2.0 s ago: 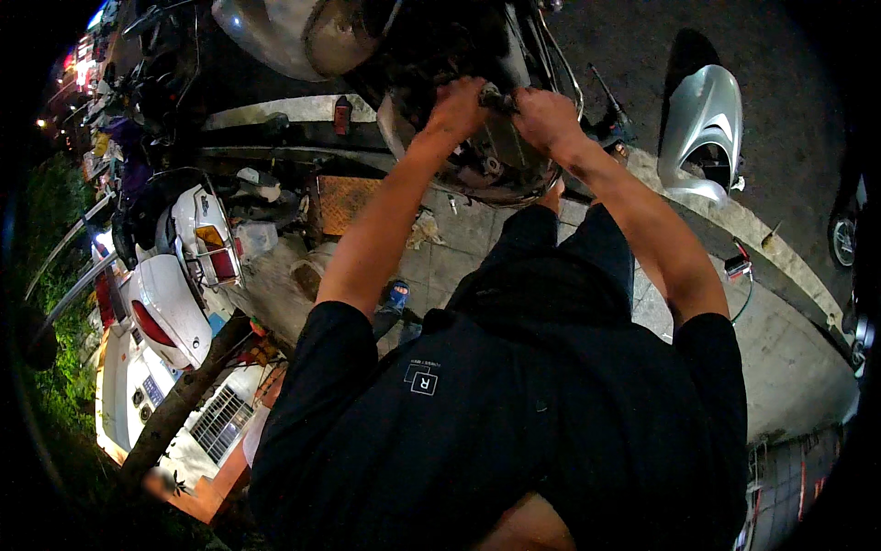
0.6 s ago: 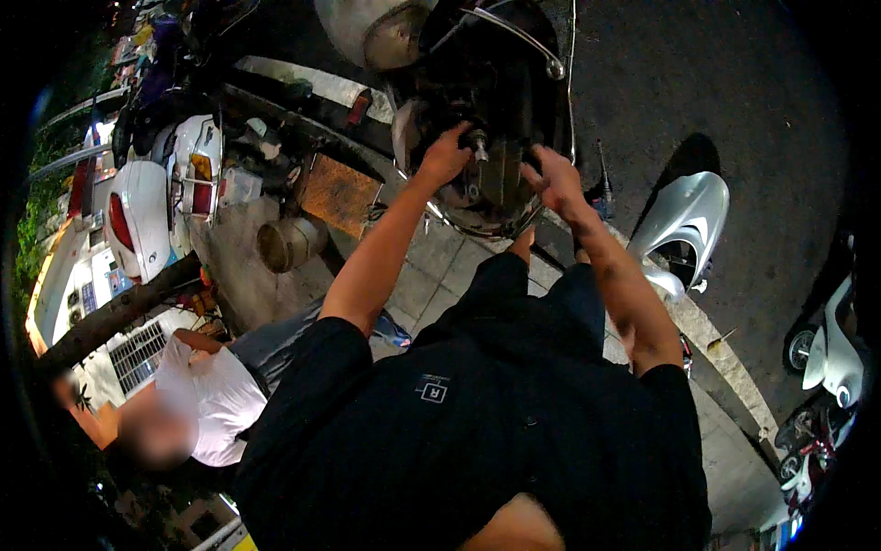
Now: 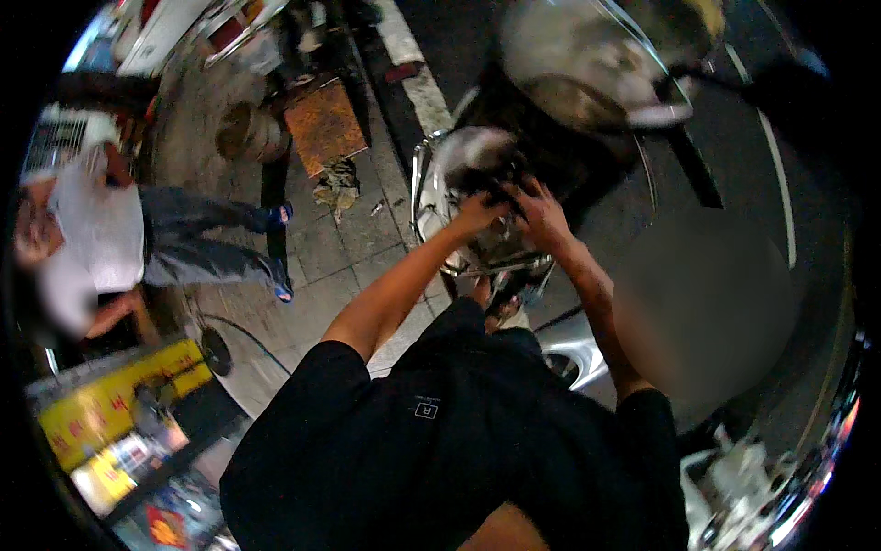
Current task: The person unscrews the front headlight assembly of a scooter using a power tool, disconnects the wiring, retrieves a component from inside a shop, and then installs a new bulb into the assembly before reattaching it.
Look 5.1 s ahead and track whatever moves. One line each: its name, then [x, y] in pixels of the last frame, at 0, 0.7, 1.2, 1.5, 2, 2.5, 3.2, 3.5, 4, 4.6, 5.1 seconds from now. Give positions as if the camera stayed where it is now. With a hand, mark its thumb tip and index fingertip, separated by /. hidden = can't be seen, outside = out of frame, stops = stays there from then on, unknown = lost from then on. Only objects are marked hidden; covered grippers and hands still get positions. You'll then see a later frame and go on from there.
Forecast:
glass headlight bulb: hidden hidden hidden [513, 206] [534, 204] [522, 214] [504, 218] [508, 215] [491, 210] [485, 203] [477, 193]
bulb socket with rubber dust boot: [507, 197] [510, 189] [494, 194] [521, 193] [536, 196] [525, 202] [517, 202] [518, 204] [509, 198] [505, 188] [501, 177]
left hand: [506, 211]/[505, 199] [522, 214]/[513, 209] [505, 213]/[496, 209] [517, 222]/[499, 203] [558, 299]/[555, 292] [559, 287]/[558, 284] [518, 231]/[500, 215] [523, 216]/[505, 199] [504, 212]/[498, 197] [503, 202]/[508, 193] [515, 188]/[509, 177]
right hand: [517, 217]/[507, 184] [530, 220]/[516, 202] [513, 221]/[501, 194] [533, 204]/[528, 178] [541, 202]/[535, 181] [536, 200]/[524, 186] [536, 204]/[520, 195] [534, 203]/[520, 193] [524, 200]/[513, 187] [512, 195]/[504, 179] [505, 187]/[496, 168]

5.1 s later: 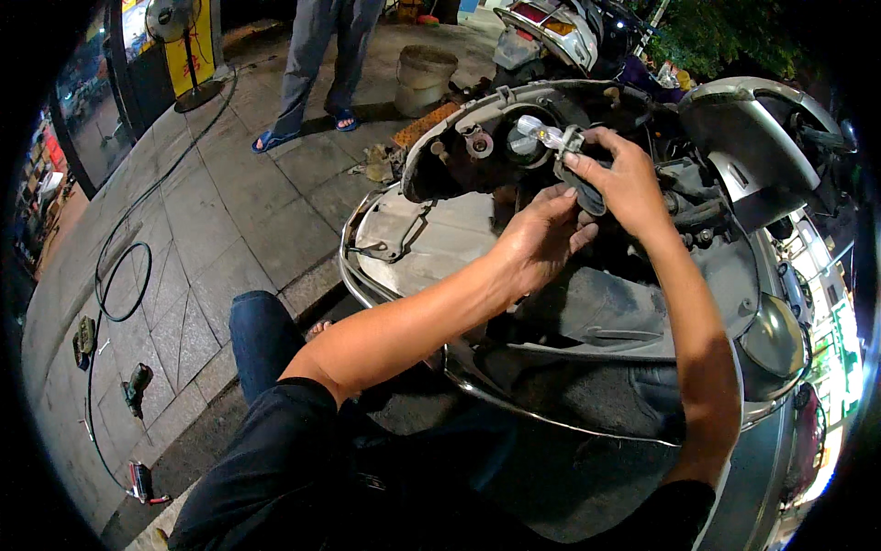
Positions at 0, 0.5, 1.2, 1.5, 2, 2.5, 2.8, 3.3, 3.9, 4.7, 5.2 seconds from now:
bulb socket with rubber dust boot: [577, 154] [560, 160] [536, 149] [534, 148] [532, 142] [530, 141] [529, 143] [534, 140] [539, 145] [533, 143] [529, 139]
left hand: [571, 192]/[575, 185] [430, 115]/[436, 107] [462, 100]/[488, 106] [464, 101]/[483, 103] [465, 106]/[483, 107] [464, 106]/[484, 108] [461, 106]/[482, 106] [465, 110]/[486, 111] [466, 115]/[483, 113] [461, 112]/[479, 113] [458, 111]/[478, 109]
right hand: [572, 161]/[582, 145] [562, 172]/[576, 156] [540, 155]/[545, 139] [538, 157]/[546, 141] [553, 148]/[547, 141] [551, 142]/[547, 137] [546, 139]/[546, 137] [547, 153]/[551, 138] [554, 156]/[550, 135] [543, 146]/[549, 142] [529, 144]/[547, 137]

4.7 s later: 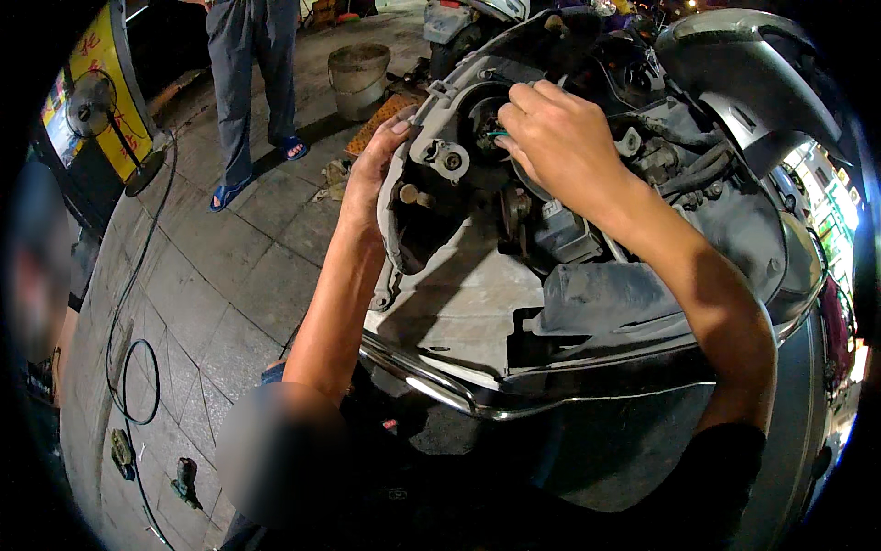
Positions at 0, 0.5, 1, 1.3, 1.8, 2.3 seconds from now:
bulb socket with rubber dust boot: [501, 135] [495, 131] [496, 160] [488, 154] [492, 155] [526, 162]
scooter headlight assembly: [468, 131] [466, 126] [461, 136] [468, 147] [458, 142] [483, 116]
left hand: [404, 123]/[426, 114] [400, 123]/[424, 109] [411, 125]/[414, 101] [479, 193]/[440, 110] [461, 179]/[443, 105] [494, 222]/[497, 184]
right hand: [514, 135]/[521, 129] [497, 137]/[516, 122] [520, 122]/[523, 115] [506, 129]/[495, 113] [487, 121]/[500, 117] [527, 137]/[531, 131]

